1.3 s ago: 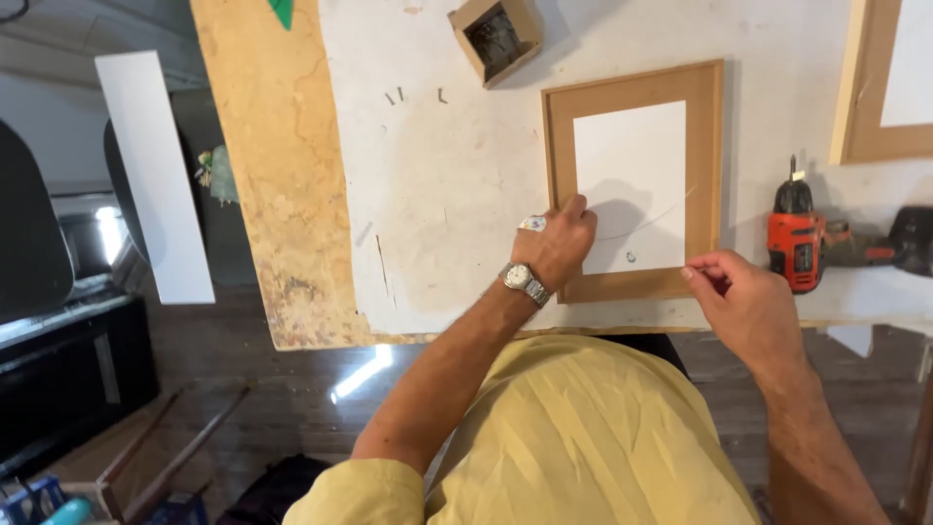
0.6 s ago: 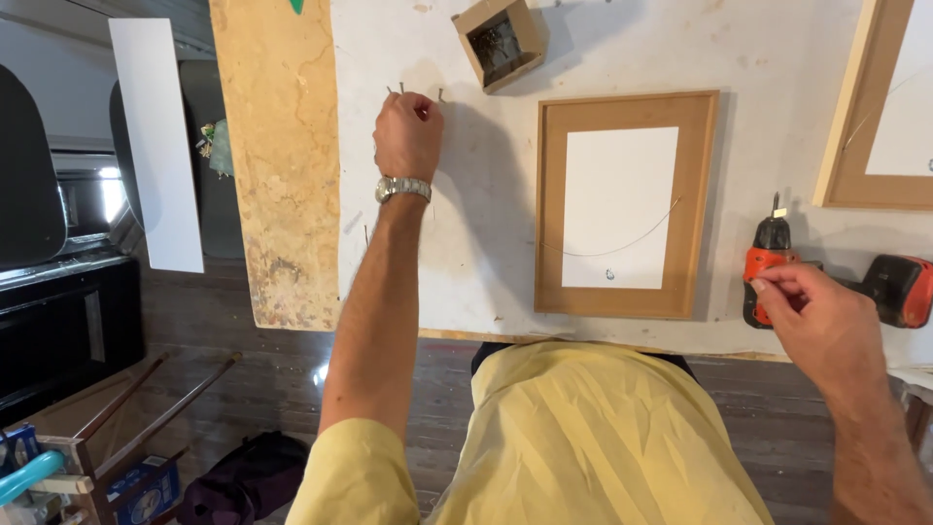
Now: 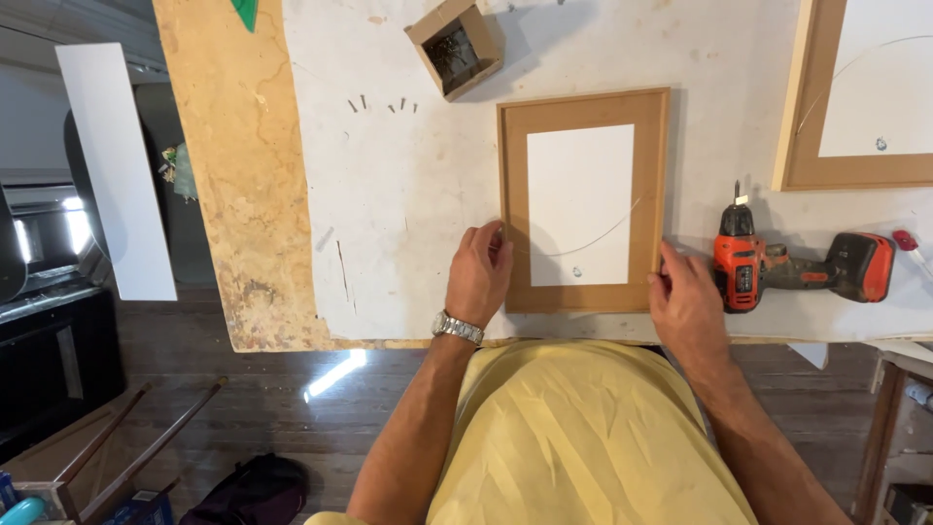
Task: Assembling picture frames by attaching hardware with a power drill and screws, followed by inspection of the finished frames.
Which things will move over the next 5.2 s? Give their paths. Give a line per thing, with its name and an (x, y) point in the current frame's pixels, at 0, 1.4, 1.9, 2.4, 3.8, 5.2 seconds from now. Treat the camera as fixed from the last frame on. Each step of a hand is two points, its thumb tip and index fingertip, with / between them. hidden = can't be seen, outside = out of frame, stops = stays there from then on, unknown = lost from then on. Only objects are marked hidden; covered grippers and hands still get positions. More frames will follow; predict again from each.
orange and black cordless drill: (755, 268) (755, 268) (755, 268) (661, 315) (501, 337) (493, 326)
wooden picture frame with brown backing and white sheet: (580, 204) (557, 202) (557, 202) (561, 197) (559, 193) (569, 195)
left hand: (507, 245)/(500, 227) (407, 220)/(388, 196) (476, 257)/(474, 268) (496, 288)/(475, 299) (479, 277)/(473, 297) (490, 280)/(480, 294)
right hand: (653, 276)/(664, 245) (733, 253)/(753, 234) (790, 302)/(771, 244) (659, 359)/(664, 310) (515, 366)/(515, 337) (503, 364)/(517, 339)

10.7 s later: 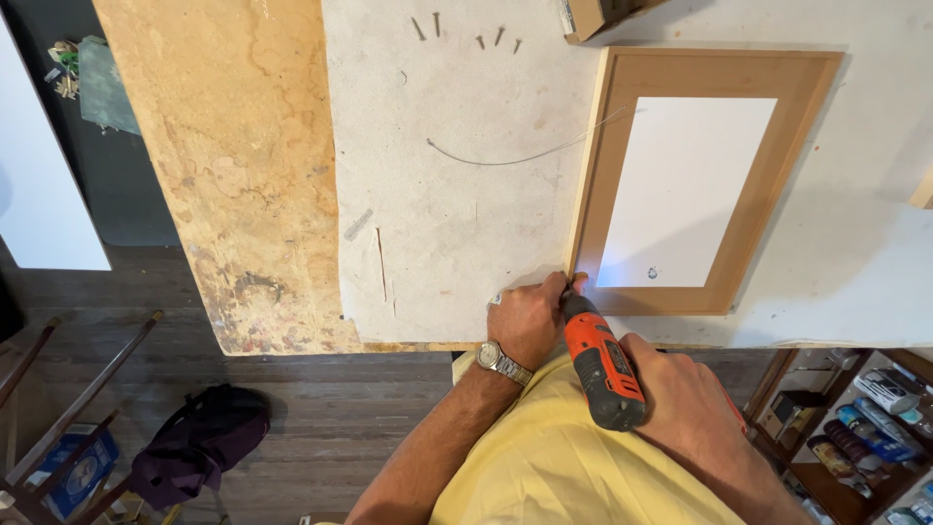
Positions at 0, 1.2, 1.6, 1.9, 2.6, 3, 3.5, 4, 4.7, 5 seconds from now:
orange and black cordless drill: (601, 365) (861, 377) (792, 371) (794, 369) (795, 368) (795, 368) (827, 340) (819, 325) (760, 332) (804, 323)
wooden picture frame with brown backing and white sheet: (685, 191) (697, 207) (695, 199) (680, 187) (671, 181) (666, 178) (677, 191) stops
left hand: (584, 285)/(560, 291) (720, 355)/(736, 336) (728, 328)/(752, 300) (712, 331)/(740, 294) (710, 333)/(736, 292) (708, 331)/(733, 292) outside outside/(926, 407) outside/(910, 407) outside/(922, 403)
right hand: (613, 393)/(627, 377) (846, 408)/(864, 396) (808, 402)/(811, 359) (807, 400)/(808, 356) (811, 399)/(810, 363) (804, 397)/(807, 361) (821, 394)/(825, 370) (796, 342)/(797, 318) (695, 277)/(697, 260) (775, 389)/(769, 346)

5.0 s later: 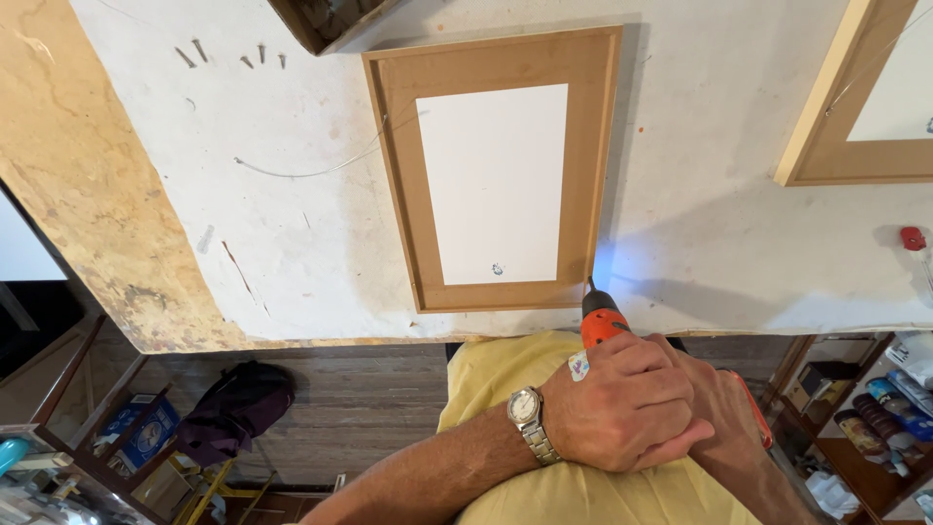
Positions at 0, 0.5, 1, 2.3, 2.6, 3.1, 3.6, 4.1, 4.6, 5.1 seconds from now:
orange and black cordless drill: (605, 327) (657, 382) (708, 320) (685, 297) stops
small metal screw: (246, 61) (246, 61) (246, 61) (246, 61) (246, 61) (327, 218) (421, 401) (438, 413) (469, 415) (522, 407)
left hand: (710, 429)/(663, 418) (679, 508)/(674, 423) (600, 365)/(548, 373) (364, 311)/(382, 303) (244, 82)/(209, 55) (335, 218)/(346, 220) (412, 391)/(416, 401) (428, 407)/(431, 414) (462, 411)/(459, 419) (513, 403)/(508, 408)
right hand: (580, 393)/(595, 346) (650, 425)/(655, 366) (740, 345)/(736, 288) (386, 323)/(392, 337) (463, 339)/(473, 311) (470, 382)/(453, 357) (439, 427)/(434, 415) (456, 436)/(452, 425) (487, 431)/(490, 420) (540, 421)/(541, 409)

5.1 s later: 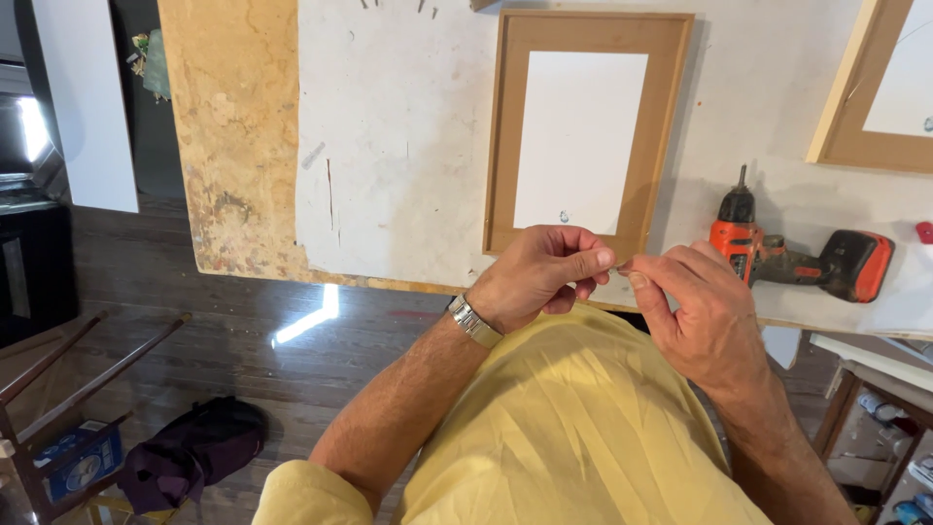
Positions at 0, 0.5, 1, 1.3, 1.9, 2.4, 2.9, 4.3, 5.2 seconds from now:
orange and black cordless drill: (746, 248) (746, 248) (746, 248) (730, 259) (613, 328) (575, 319) (532, 317) (489, 269) (489, 274)
thin curved hanging wire: hidden hidden hidden hidden (475, 158) (553, 182) (552, 239) (527, 156) (564, 204)
small metal screw: (615, 268) (661, 259) hidden hidden hidden (481, 244) hidden (474, 213) hidden
left hand: (612, 255)/(601, 269) (647, 253)/(647, 257) (588, 239)/(595, 245) (589, 257)/(599, 253) (490, 246)/(502, 224) (485, 248)/(485, 239) (467, 255)/(478, 257) (474, 224)/(484, 205) (473, 231)/(482, 222)
right hand: (637, 271)/(633, 272) (680, 258)/(671, 262) (790, 294)/(791, 233) (767, 284)/(762, 225) (589, 353)/(595, 351) (553, 345)/(557, 330) (522, 340)/(529, 313) (492, 304)/(502, 282) (486, 303)/(505, 280)

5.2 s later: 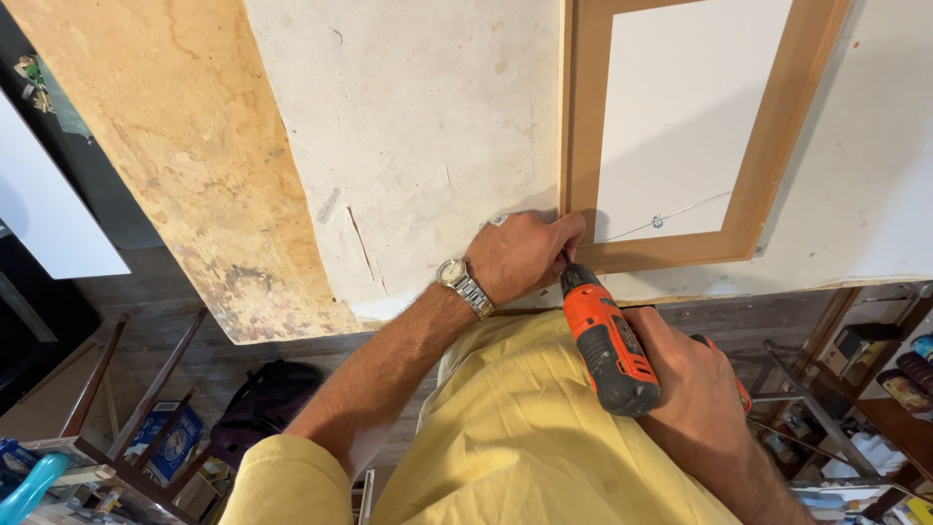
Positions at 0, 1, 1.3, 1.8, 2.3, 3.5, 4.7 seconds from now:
orange and black cordless drill: (605, 338) (605, 336) (604, 336) (603, 336) (601, 334) (594, 328) (889, 224)
wooden picture frame with brown backing and white sheet: (685, 120) (684, 117) (685, 117) (686, 117) (684, 117) (679, 121) (693, 150)
thin curved hanging wire: (671, 214) (674, 211) (673, 209) (672, 206) (672, 207) hidden (697, 254)
left hand: (553, 257)/(563, 245) (561, 261)/(568, 240) (560, 259)/(571, 237) (555, 259)/(572, 235) (557, 260)/(574, 233) (556, 260)/(564, 241) (567, 267)/(561, 270)
right hand: (604, 368)/(618, 332) (613, 363)/(619, 332) (613, 362)/(620, 335) (606, 358)/(621, 334) (615, 356)/(622, 334) (586, 348)/(622, 334) outside/(930, 208)

